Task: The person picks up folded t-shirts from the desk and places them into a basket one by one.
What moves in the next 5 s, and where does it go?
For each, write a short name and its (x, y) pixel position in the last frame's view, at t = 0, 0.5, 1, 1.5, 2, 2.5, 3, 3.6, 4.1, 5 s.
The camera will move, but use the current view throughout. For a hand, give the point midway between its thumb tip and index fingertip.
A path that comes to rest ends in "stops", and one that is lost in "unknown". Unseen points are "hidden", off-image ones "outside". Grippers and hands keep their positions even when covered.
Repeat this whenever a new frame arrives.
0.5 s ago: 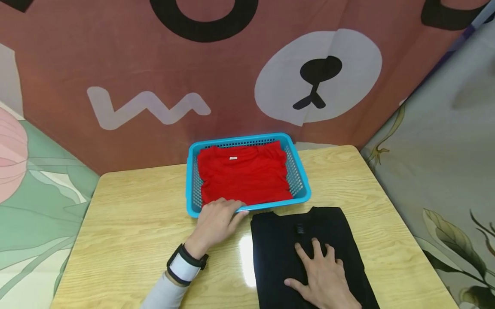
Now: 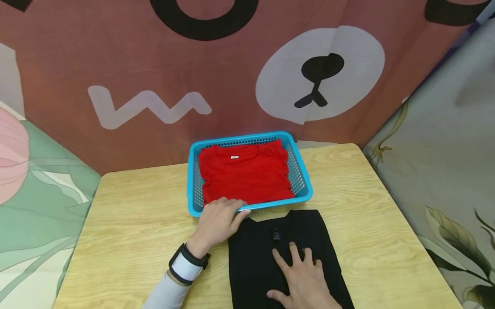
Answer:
folded black t-shirt: (286, 269) (269, 274) (262, 277) (262, 276) (261, 274) (262, 275) (263, 276) (263, 277) (264, 275) (262, 252)
left hand: (250, 211) (251, 210) (245, 211) (231, 237) (219, 240) (221, 248) (226, 262) (226, 262) (224, 257) (210, 229)
right hand: (271, 274) (258, 282) (259, 278) (283, 231) (294, 229) (296, 235) (295, 254) (292, 252) (294, 249) (302, 222)

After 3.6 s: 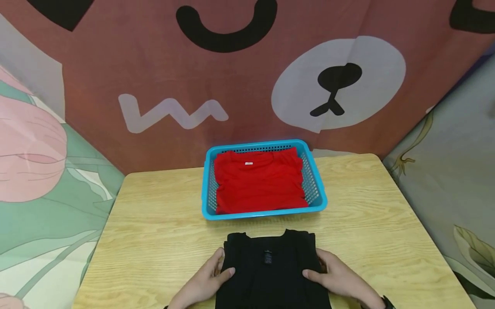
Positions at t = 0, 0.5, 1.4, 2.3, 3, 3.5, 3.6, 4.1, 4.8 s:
folded black t-shirt: (272, 284) (273, 282) (271, 257) (265, 211) (263, 189) (260, 180) stops
left hand: (236, 266) (234, 260) (222, 231) (216, 182) (217, 163) (219, 157) (219, 156) (222, 157) (223, 162)
right hand: (303, 261) (305, 258) (313, 230) (305, 179) (301, 160) (294, 154) (293, 153) (291, 154) (290, 156)

